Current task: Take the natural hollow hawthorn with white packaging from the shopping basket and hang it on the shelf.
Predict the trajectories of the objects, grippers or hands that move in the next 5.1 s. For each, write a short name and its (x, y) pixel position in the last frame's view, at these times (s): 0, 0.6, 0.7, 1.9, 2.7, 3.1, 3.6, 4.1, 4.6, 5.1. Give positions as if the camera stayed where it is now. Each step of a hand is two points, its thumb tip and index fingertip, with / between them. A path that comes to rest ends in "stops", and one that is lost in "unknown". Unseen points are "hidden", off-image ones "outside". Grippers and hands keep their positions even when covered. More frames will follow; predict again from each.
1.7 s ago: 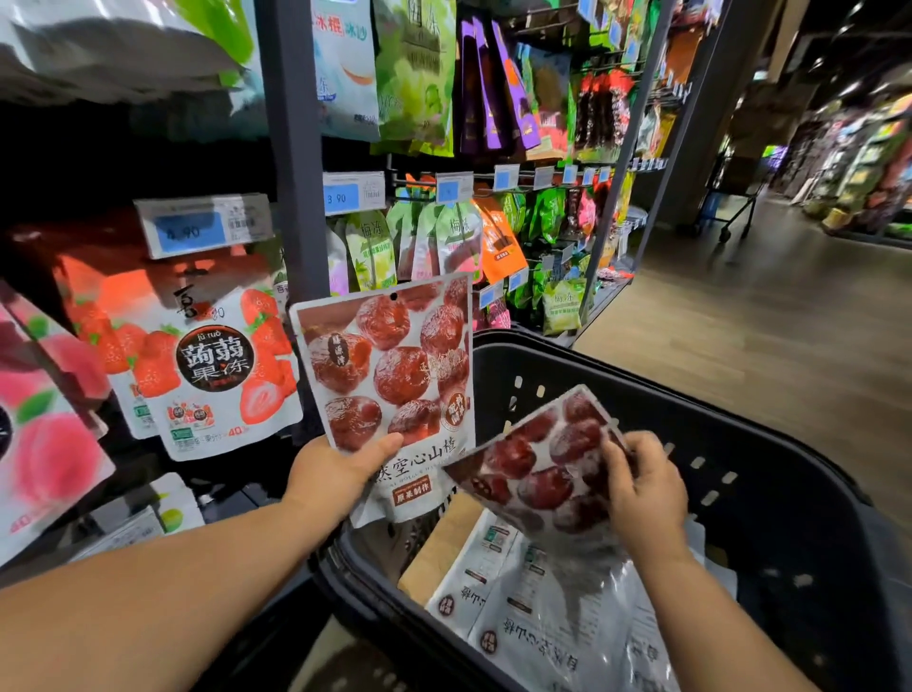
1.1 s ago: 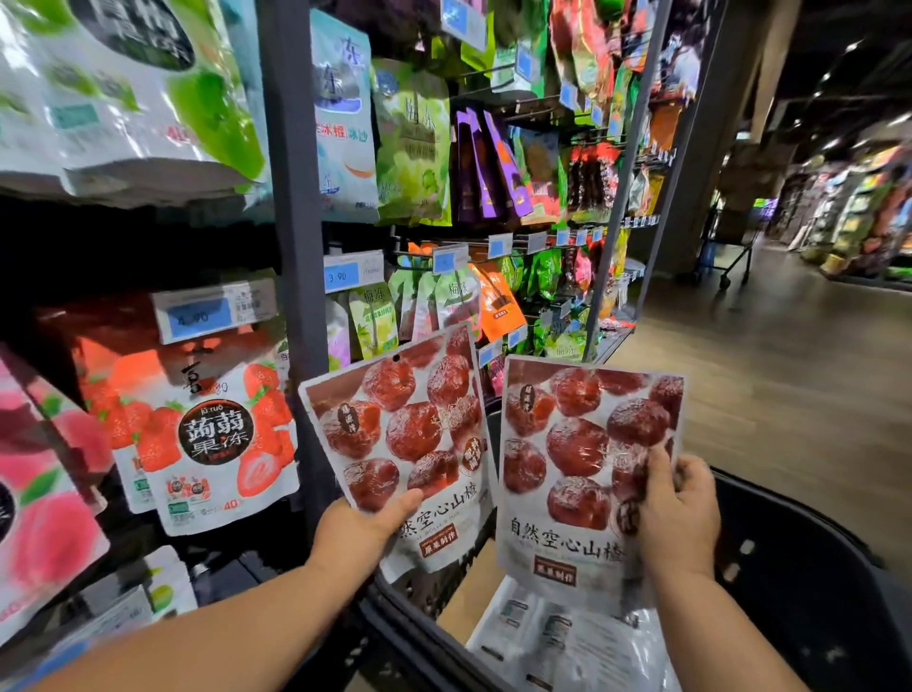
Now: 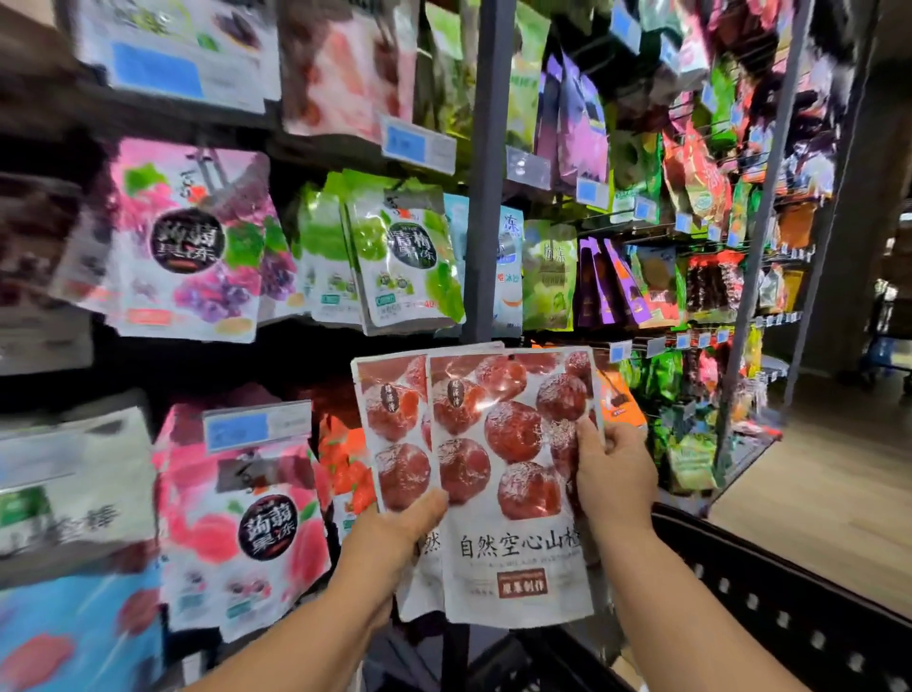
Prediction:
white hawthorn pouch: (406, 478) (271, 436) (254, 423) outside outside outside outside outside outside outside
white hawthorn pouch: (513, 485) (383, 430) (377, 420) (118, 345) outside outside outside outside outside outside
left hand: (462, 499)/(448, 499) (326, 451)/(320, 457) (317, 440)/(311, 446) outside outside outside outside outside outside outside
right hand: (586, 415)/(588, 446) (427, 464)/(455, 421) (425, 492)/(441, 435) (183, 444)/(241, 386) outside/(33, 304) outside/(2, 292) outside/(5, 297) outside/(13, 300) outside/(38, 313) outside

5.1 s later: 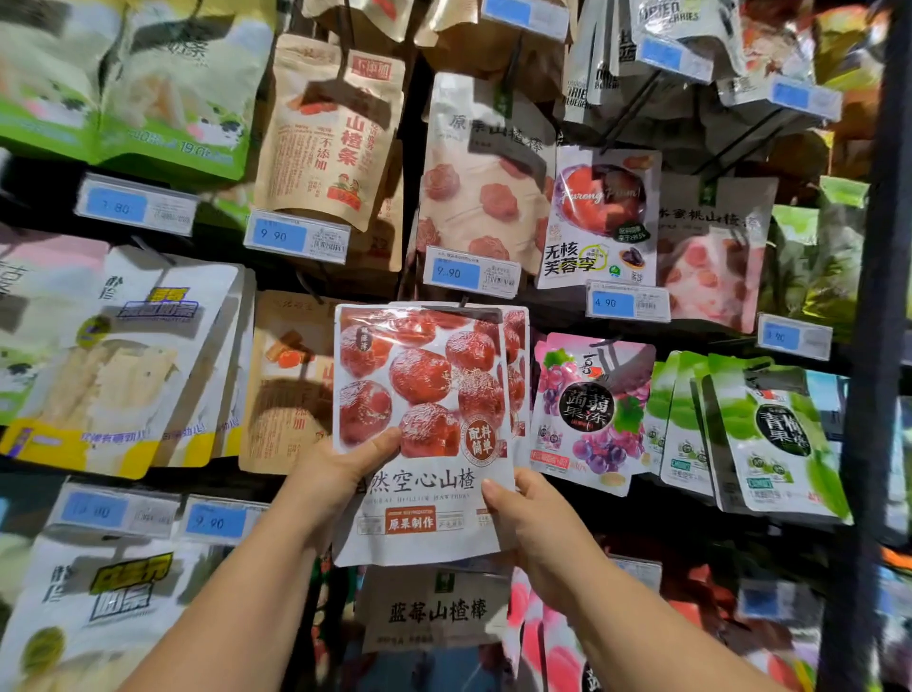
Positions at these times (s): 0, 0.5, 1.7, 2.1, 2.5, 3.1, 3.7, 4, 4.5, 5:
white hawthorn pouch: (423, 432) (465, 415) (454, 406) (449, 402) (453, 406) hidden hidden hidden hidden hidden
left hand: (404, 439)/(407, 431) (459, 463)/(400, 415) (435, 438)/(394, 376) (434, 452)/(398, 409) (638, 552)/(618, 519) outside outside outside outside outside
right hand: (481, 482)/(473, 477) (514, 463)/(509, 460) (494, 449)/(501, 472) (531, 479)/(532, 495) (657, 548)/(661, 572) outside outside outside outside outside

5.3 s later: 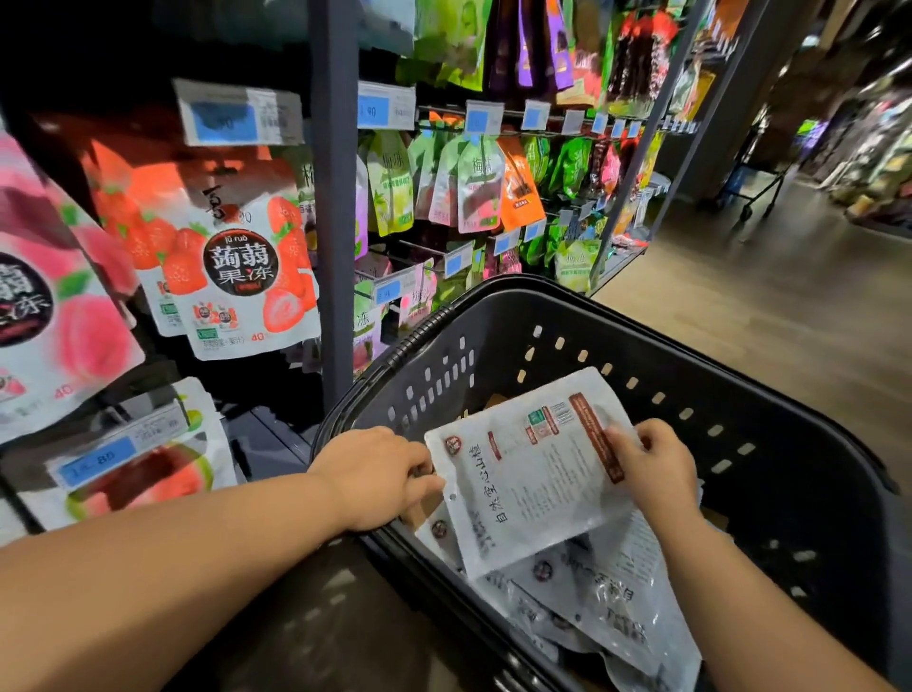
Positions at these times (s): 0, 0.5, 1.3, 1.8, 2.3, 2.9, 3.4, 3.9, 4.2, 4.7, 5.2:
white hawthorn pouch: (534, 468) (569, 383) (547, 402) (543, 384) (524, 386) (494, 403) (492, 407) (480, 396) (463, 370) (449, 366) (443, 361)
white hawthorn pouch: (613, 578) (613, 578) (613, 578) (613, 578) (613, 578) (613, 578) (619, 563) (580, 537) (551, 510) (546, 499) (563, 474)
left hand: (445, 477)/(422, 477) (455, 430)/(418, 431) (427, 416)/(421, 416) (446, 403)/(441, 403) (468, 442)/(421, 419) (443, 458)/(443, 433) (432, 457)/(439, 430) (430, 446)/(435, 419) (423, 424)/(428, 397) (416, 414)/(419, 385) (415, 412)/(418, 383)
right hand: (612, 424)/(622, 444) (643, 429)/(631, 449) (525, 507)/(545, 480) (553, 468)/(547, 461) (581, 446)/(574, 466) (590, 462)/(582, 475) (616, 533)/(667, 516) (571, 503)/(588, 500) (540, 534)/(553, 489) (560, 497)/(559, 484) (579, 455)/(596, 476)

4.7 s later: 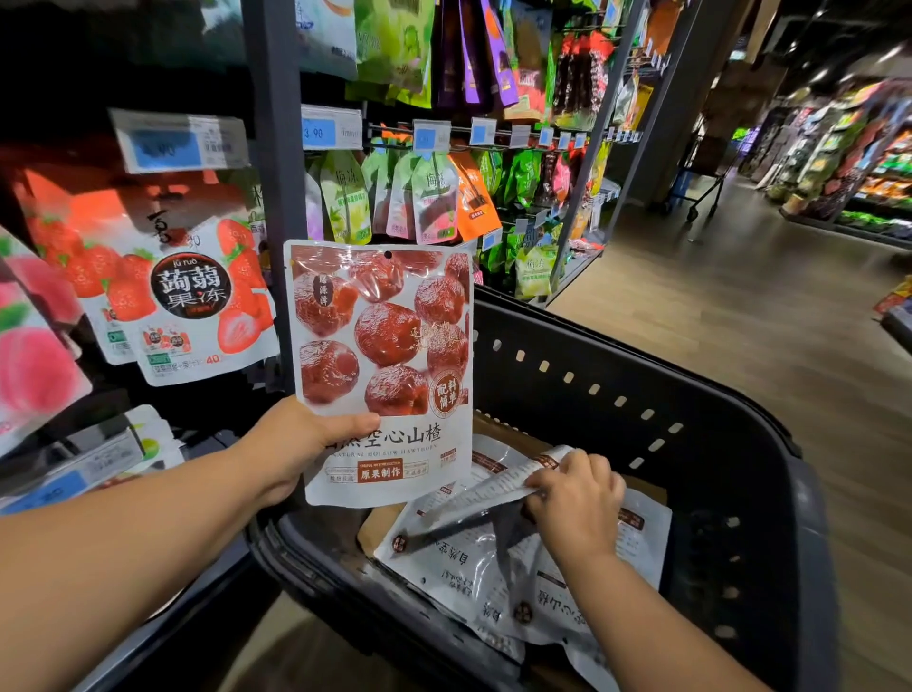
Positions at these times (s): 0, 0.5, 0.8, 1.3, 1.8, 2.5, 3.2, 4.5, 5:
white hawthorn pouch: (383, 374) (382, 371) (380, 373) (372, 365) (326, 297) (14, 140) hidden hidden hidden
white hawthorn pouch: (492, 492) (502, 467) (514, 446) (534, 394) (555, 302) outside hidden hidden hidden
left hand: (377, 425)/(379, 397) (376, 423)/(378, 394) (374, 426)/(375, 399) (368, 417)/(367, 394) (342, 347)/(331, 337) (113, 193)/(64, 188) unknown
right hand: (525, 495)/(524, 483) (540, 453)/(557, 472) (559, 447)/(574, 476) (581, 408)/(581, 435) (593, 349)/(594, 384) (410, 151)/(403, 190) outside unknown

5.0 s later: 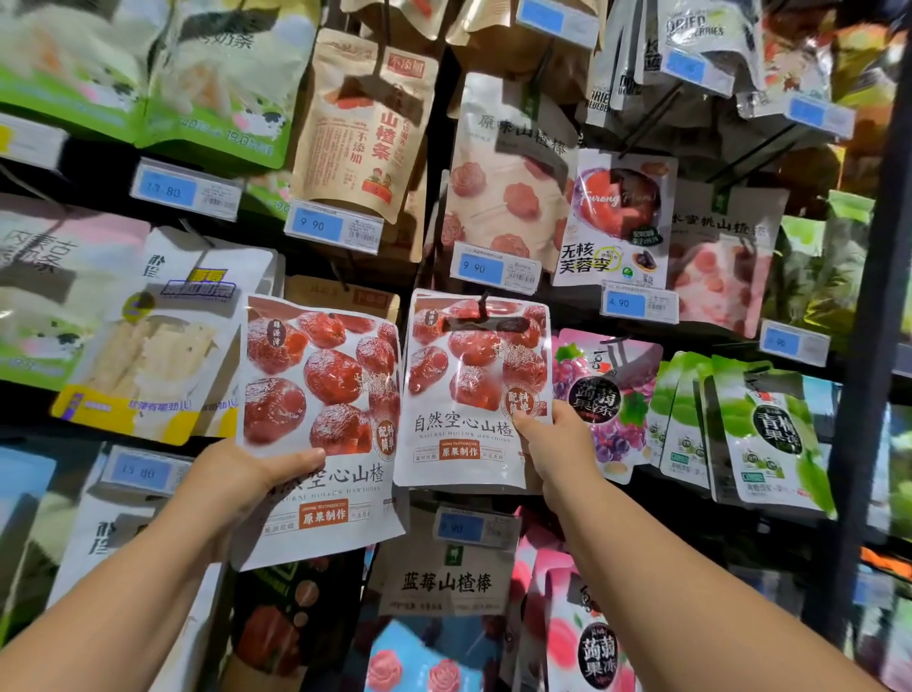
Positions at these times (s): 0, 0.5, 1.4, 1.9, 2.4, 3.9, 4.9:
white hawthorn pouch: (319, 431) (334, 406) (494, 403) (490, 390) (488, 387) (473, 393) (481, 400)
left hand: (337, 471)/(314, 448) (338, 440)/(325, 422) (493, 422)/(455, 403) (479, 413)/(447, 389) (472, 406)/(451, 388) (461, 425)/(421, 368) (643, 533)/(614, 499)
right hand: (513, 413)/(517, 412) (515, 416)/(547, 402) (538, 444)/(534, 442) (533, 428)/(528, 430) (526, 419)/(520, 424) (505, 433)/(504, 448) (694, 571)/(700, 606)

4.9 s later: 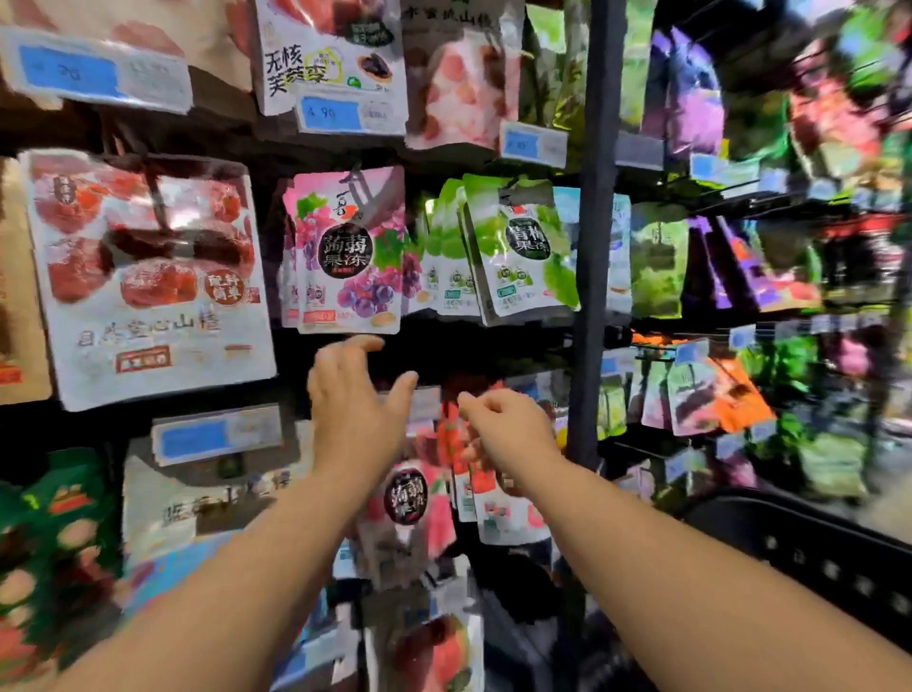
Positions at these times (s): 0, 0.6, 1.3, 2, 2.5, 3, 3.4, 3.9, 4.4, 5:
white hawthorn pouch: hidden hidden outside outside outside outside outside outside (736, 680) outside
left hand: (405, 377)/(374, 353) (703, 583)/(682, 568) outside/(704, 684) outside outside outside outside (676, 642)/(677, 644) (651, 615)/(657, 617) (698, 635)/(655, 641)
right hand: (464, 396)/(470, 425) (769, 660)/(785, 687) outside outside outside outside outside outside outside outside

